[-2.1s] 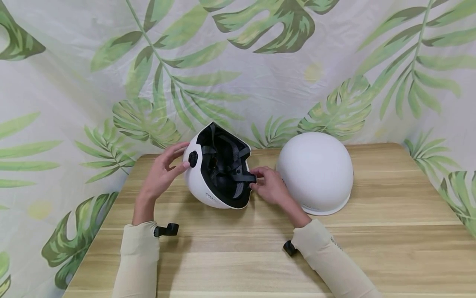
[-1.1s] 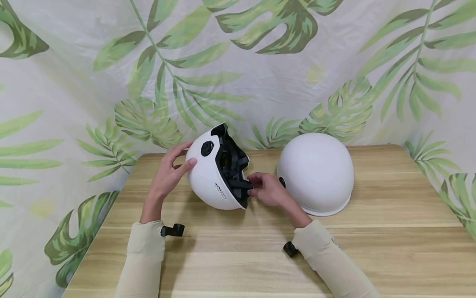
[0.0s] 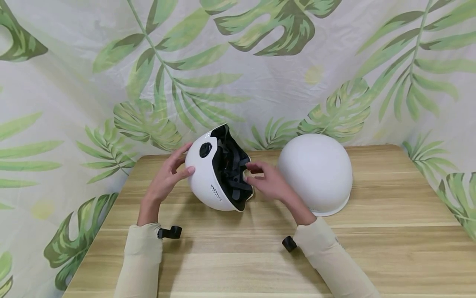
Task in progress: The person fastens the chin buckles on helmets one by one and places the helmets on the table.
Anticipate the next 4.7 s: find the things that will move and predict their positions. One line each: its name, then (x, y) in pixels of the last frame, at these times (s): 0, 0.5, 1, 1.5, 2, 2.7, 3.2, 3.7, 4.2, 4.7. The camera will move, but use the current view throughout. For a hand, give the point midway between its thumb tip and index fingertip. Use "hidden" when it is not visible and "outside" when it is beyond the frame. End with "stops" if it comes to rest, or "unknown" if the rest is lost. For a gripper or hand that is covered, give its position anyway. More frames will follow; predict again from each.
white helmet: (217, 170) (217, 169) (217, 169) (219, 170) (217, 166) (226, 163) (226, 167) (226, 171) (224, 177) (227, 181)
left hand: (186, 155) (186, 155) (187, 155) (189, 156) (186, 154) (189, 156) (189, 156) (189, 159) (192, 162) (197, 164)
right hand: (237, 171) (216, 144) (205, 147) (207, 146) (220, 142) (247, 144) (251, 154) (252, 162) (245, 172) (245, 168)

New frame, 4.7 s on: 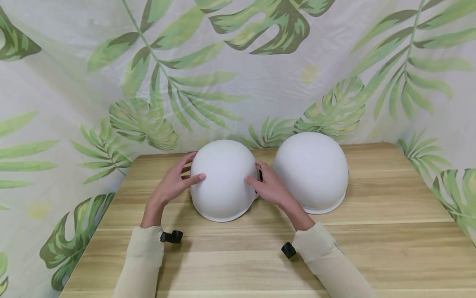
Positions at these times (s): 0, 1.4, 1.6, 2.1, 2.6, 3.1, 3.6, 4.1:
left hand: (193, 163) (187, 163) (185, 157) (216, 151) (256, 150) (275, 153) (275, 160) (273, 162)
right hand: (241, 167) (236, 171) (243, 168) (287, 151) (326, 149) (326, 161) (326, 165) (325, 167)

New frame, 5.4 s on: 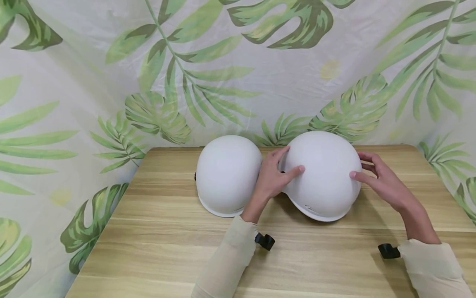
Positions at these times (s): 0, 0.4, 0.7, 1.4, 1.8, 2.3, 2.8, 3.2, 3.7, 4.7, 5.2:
white helmet: (322, 175) (322, 173) (321, 173) (318, 169) (319, 167) (318, 167) (324, 168) (333, 171) (342, 174) (346, 172) (352, 175)
left hand: (286, 156) (287, 153) (286, 153) (282, 145) (285, 145) (291, 141) (290, 142) (295, 156) (293, 165) (287, 158) (294, 157)
right hand: (343, 162) (344, 161) (343, 159) (342, 158) (342, 158) (341, 157) (347, 156) (358, 152) (371, 149) (376, 156) unknown

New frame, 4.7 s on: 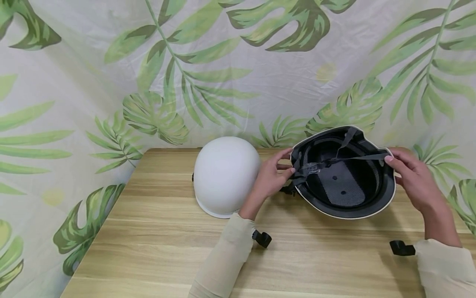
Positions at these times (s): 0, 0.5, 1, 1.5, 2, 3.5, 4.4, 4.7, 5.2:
left hand: (284, 159) (291, 158) (289, 159) (283, 157) (285, 160) (281, 159) (284, 139) (298, 144) (312, 149)

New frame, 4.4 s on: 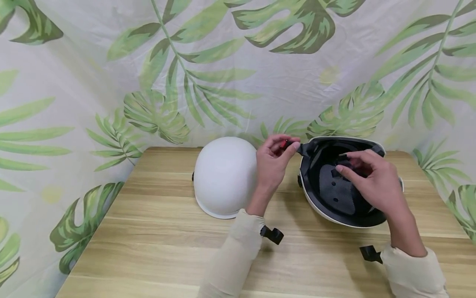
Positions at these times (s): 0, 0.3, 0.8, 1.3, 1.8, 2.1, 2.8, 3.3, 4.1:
left hand: (286, 141) (300, 146) (315, 151) (313, 153) (320, 163) (322, 165) stops
right hand: (330, 164) (331, 161) (336, 157) (338, 158) (338, 160) (337, 163) stops

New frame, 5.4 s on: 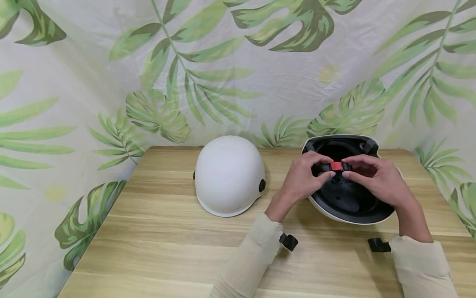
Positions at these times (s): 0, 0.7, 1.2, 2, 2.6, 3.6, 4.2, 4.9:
white helmet: (351, 179) (349, 179) (350, 177) (349, 178) (346, 174) (338, 170) (335, 167) (333, 164)
left hand: (323, 168) (319, 173) (318, 169) (300, 160) (299, 157) (294, 154) stops
right hand: (333, 167) (328, 175) (334, 174) (378, 167) (368, 168) (362, 167) (358, 169) (357, 168)

